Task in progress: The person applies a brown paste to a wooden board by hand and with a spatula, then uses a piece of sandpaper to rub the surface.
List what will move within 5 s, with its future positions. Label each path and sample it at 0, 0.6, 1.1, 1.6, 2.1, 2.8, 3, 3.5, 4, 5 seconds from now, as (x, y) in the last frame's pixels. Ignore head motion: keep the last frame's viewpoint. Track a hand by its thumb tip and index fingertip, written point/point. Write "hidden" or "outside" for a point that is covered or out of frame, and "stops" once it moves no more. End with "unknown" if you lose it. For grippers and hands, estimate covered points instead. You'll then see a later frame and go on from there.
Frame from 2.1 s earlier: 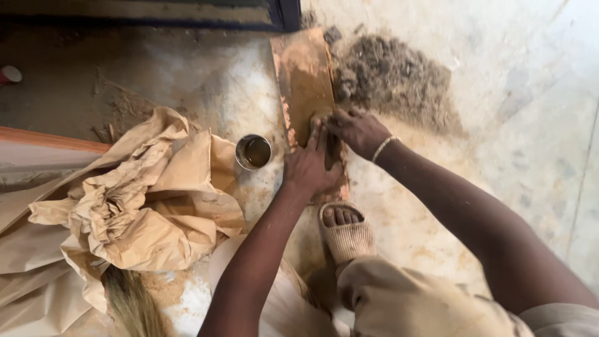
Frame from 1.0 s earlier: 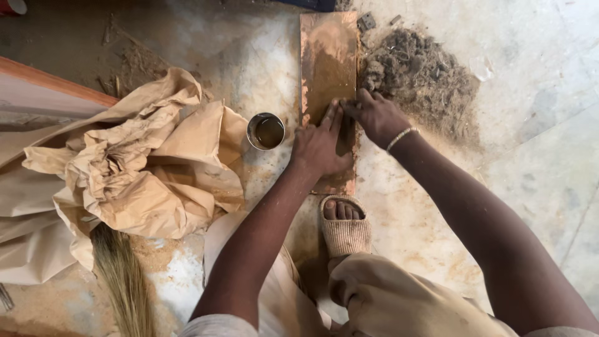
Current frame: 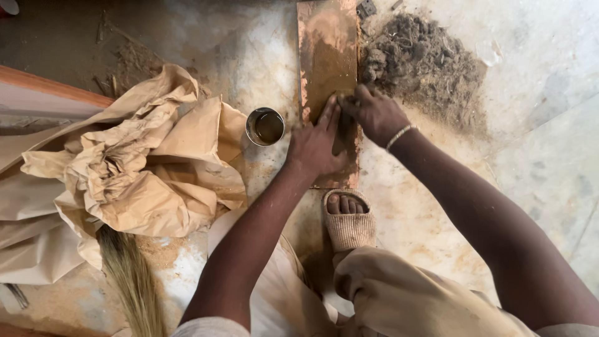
flat metal blade: (343, 100) (352, 128) (358, 126) (356, 127) (355, 138) (357, 101) (353, 147) (353, 150) (361, 173) (364, 175)
left hand: (339, 157)/(330, 104) (349, 181)/(339, 125) (361, 176)/(346, 124) (362, 170)/(352, 124) (364, 183)/(352, 125) (365, 153)/(349, 99) (358, 195)/(344, 138) (358, 198)/(345, 141) (342, 163)/(348, 157) (340, 175)/(351, 160)
right hand: (352, 112)/(342, 107) (356, 138)/(346, 127) (365, 141)/(356, 126) (360, 126)/(350, 117) (363, 133)/(347, 128) (367, 108)/(356, 103) (366, 150)/(356, 140) (364, 157)/(351, 139) (381, 175)/(371, 194) (382, 173)/(363, 180)

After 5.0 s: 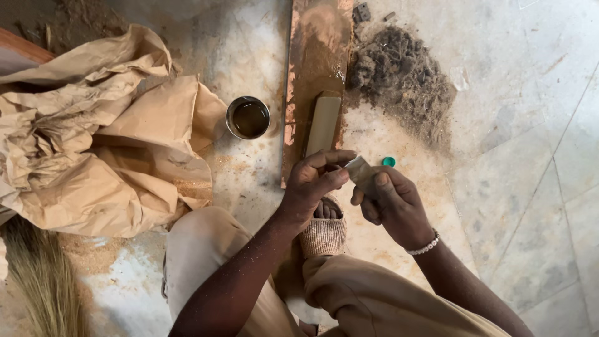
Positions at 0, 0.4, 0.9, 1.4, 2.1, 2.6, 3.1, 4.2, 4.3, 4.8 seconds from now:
flat metal blade: (364, 176) (363, 176) (364, 178) (373, 170) (339, 163) hidden hidden (349, 128) (348, 130) (337, 160)
small steel cup: (248, 118) (248, 118) (248, 118) (248, 118) (248, 118) (246, 131) (250, 132) (246, 133) (242, 132) (249, 114)
left hand: (342, 173)/(350, 159) (343, 165)/(344, 167) (354, 187)/(359, 155) (337, 180)/(338, 157) (246, 141)/(201, 92) (261, 138)/(232, 106) (262, 137)/(237, 103) (266, 141)/(223, 110) (254, 143)/(216, 117) (244, 135)/(249, 133)
right hand: (384, 175)/(361, 180) (384, 175)/(362, 174) (389, 179)/(362, 179) (394, 177)/(374, 176) (350, 173)/(338, 167) (261, 129)/(253, 122) (266, 124)/(263, 124) (361, 129)/(365, 127) (363, 139)/(366, 140) (355, 165)/(356, 162)

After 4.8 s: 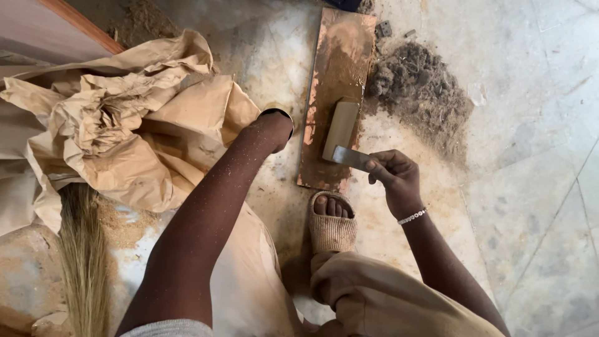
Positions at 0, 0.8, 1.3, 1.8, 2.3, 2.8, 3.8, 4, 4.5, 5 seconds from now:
flat metal blade: (354, 159) (355, 170) (361, 177) (367, 179) (370, 179) (362, 186) (361, 185) (360, 183) (436, 152) (320, 57)
small steel cup: (279, 117) (277, 131) (270, 121) stops
left hand: (273, 136)/(277, 135) (278, 142)/(278, 141) (296, 140)/(298, 133) (351, 163)/(351, 162) (349, 197)/(355, 168) (345, 194)/(346, 168) (351, 196)/(337, 158) (350, 193)/(352, 161) (356, 142)/(351, 119) (250, 79)/(241, 62)
right hand: (371, 164)/(372, 162) (381, 174)/(378, 171) (386, 183)/(384, 180) (387, 189)/(390, 180) (397, 188)/(397, 180) (368, 214)/(377, 188) (372, 212)/(381, 190) (371, 209)/(380, 189) (439, 161)/(429, 160) (335, 74)/(335, 75)

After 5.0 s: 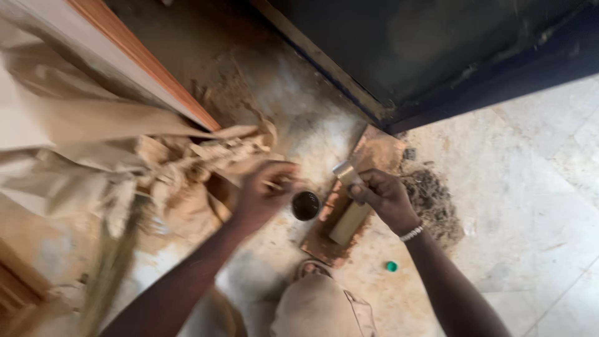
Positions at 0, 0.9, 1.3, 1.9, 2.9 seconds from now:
flat metal blade: (348, 177) (291, 270) outside outside outside
left hand: (297, 186)/(294, 170) (297, 297)/(284, 262) outside outside outside
right hand: (355, 194)/(355, 193) (307, 288)/(296, 266) outside outside outside

